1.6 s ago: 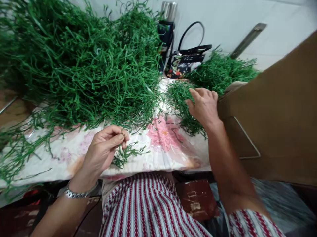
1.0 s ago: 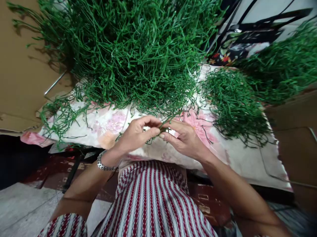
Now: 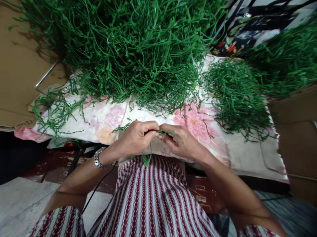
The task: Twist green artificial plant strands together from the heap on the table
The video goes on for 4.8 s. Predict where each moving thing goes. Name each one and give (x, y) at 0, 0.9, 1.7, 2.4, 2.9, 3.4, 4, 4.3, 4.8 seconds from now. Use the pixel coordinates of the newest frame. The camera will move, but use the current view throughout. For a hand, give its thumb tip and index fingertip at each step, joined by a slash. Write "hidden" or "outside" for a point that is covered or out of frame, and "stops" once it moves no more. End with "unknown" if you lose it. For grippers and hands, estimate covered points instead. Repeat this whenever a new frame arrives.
green branched plastic stem: (159, 134) (99, 173) (156, 124) (152, 133) (143, 144) (149, 149) hidden hidden hidden
small bunch of green plastic sprigs: (123, 128) (123, 128) (123, 128) (123, 128) (123, 128) (123, 128) (123, 128) (123, 128) (160, 131)
left hand: (156, 132)/(157, 136) (137, 148)/(135, 154) (155, 119)/(152, 123) (153, 107)/(150, 112) (137, 120)/(134, 125) (122, 111)/(119, 119) (155, 110)/(153, 115) (163, 110)/(163, 114) (156, 126)/(161, 129)
right hand: (161, 135)/(161, 137) (198, 147)/(192, 149) (149, 130)/(147, 126) (150, 125)/(151, 128) (150, 136)/(158, 145) (165, 143)/(166, 150) (254, 80)/(269, 68) (163, 129)/(160, 119) (171, 130)/(169, 123)

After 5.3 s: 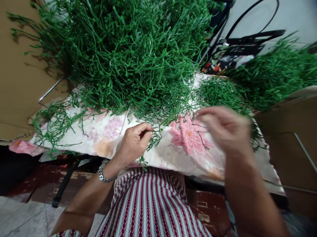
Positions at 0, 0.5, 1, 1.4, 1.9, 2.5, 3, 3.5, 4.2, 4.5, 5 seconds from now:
small bunch of green plastic sprigs: (151, 143) (154, 145) (154, 138) (149, 144) (148, 145) (146, 150) (144, 152) (131, 154) (147, 152) (150, 149) (150, 165)
left hand: (151, 132)/(154, 134) (154, 135)/(156, 131) (149, 140)/(154, 133) (145, 138)/(149, 137) (147, 140)/(147, 144) (146, 145)/(146, 151) (141, 148)/(141, 153) (138, 139)/(139, 142) (150, 141)/(149, 142) (147, 145)/(149, 145) (145, 164)/(143, 173)
right hand: (184, 125)/(177, 119) (162, 137)/(164, 140) (163, 135)/(164, 138) (151, 144)/(151, 128) (154, 137)/(150, 136) (152, 145)/(150, 146) (162, 152)/(160, 155) (229, 116)/(223, 112) (150, 144)/(150, 145) (152, 143)/(152, 146) (152, 169)/(161, 175)

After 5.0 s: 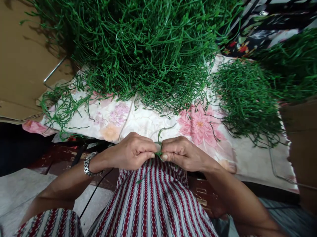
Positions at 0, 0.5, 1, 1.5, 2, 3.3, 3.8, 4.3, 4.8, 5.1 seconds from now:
small bunch of green plastic sprigs: (158, 153) (157, 163) (155, 162) (157, 142) (161, 142) (169, 157) (155, 146) (149, 134) (154, 140) (155, 143)
long thin green plastic stem: hidden hidden hidden hidden hidden hidden hidden (173, 112) (168, 120) (169, 118)
left hand: (153, 152)/(150, 159) (150, 160)/(146, 168) (150, 158)/(148, 163) (152, 140)/(156, 144) (159, 142)/(158, 147) (159, 155)/(160, 166) (150, 138)/(151, 145) (155, 122)/(158, 122) (160, 127)/(162, 129) (160, 126)/(162, 127)
right hand: (161, 156)/(169, 163) (165, 168)/(174, 177) (168, 169)/(171, 176) (171, 139)/(164, 139) (162, 145)/(160, 145) (176, 169)/(175, 171) (269, 114)/(258, 119) (202, 112)/(195, 113) (158, 131)/(156, 135) (159, 130)/(158, 138)

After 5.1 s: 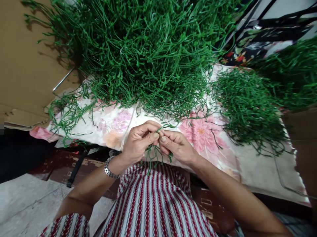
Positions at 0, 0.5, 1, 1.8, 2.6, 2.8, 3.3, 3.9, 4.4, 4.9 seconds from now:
small bunch of green plastic sprigs: (156, 151) (154, 157) (150, 160) (160, 151) (161, 152) (161, 152) (160, 154) (163, 159) (161, 158) (154, 164)
long thin green plastic stem: (168, 126) (195, 142) (195, 155) (171, 127) (174, 132) (172, 134) (171, 133) (170, 137) (169, 137) (197, 155)
left hand: (160, 134)/(161, 135) (158, 134)/(157, 140) (155, 136)/(150, 141) (167, 133)/(172, 126) (159, 140)/(160, 143) (157, 143)/(157, 146) (157, 140)/(155, 143) (154, 144)/(155, 144) (159, 147)/(150, 153) (159, 151)/(154, 156)
right hand: (159, 137)/(158, 146) (160, 147)/(154, 149) (159, 160)/(156, 165) (160, 138)/(157, 139) (160, 140)/(162, 144) (160, 144)/(160, 147) (159, 141)/(160, 139) (162, 144)/(161, 145) (158, 149)/(160, 153) (164, 152)/(165, 160)

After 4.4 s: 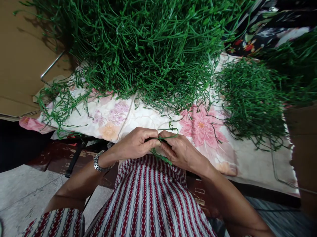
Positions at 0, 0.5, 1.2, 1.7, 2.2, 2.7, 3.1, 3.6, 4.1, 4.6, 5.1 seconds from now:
small bunch of green plastic sprigs: (160, 151) (153, 158) (163, 153) (166, 147) (163, 145) (166, 143) (166, 147) (170, 139) (169, 142) (175, 139) (176, 128)
long thin green plastic stem: (169, 130) (199, 150) (177, 129) (160, 121) (144, 118) (166, 123) (149, 119) (161, 117) (156, 118) (146, 114) (162, 109)
left hand: (158, 141)/(149, 146) (158, 144)/(153, 150) (163, 130)/(164, 137) (169, 127)/(167, 135) (160, 128)/(159, 132) (166, 133)/(170, 132) (163, 129)/(165, 134) (165, 133)/(166, 132) (167, 131)/(164, 132) (157, 114)/(152, 116) (165, 120)/(164, 121)
right hand: (158, 143)/(159, 147) (164, 145)/(164, 154) (158, 147)/(161, 146) (163, 141)/(163, 145) (160, 148)/(170, 154) (158, 143)/(158, 147) (165, 144)/(167, 152) (163, 139)/(163, 130) (165, 140)/(162, 143) (174, 137)/(171, 139) (176, 124)/(174, 130)

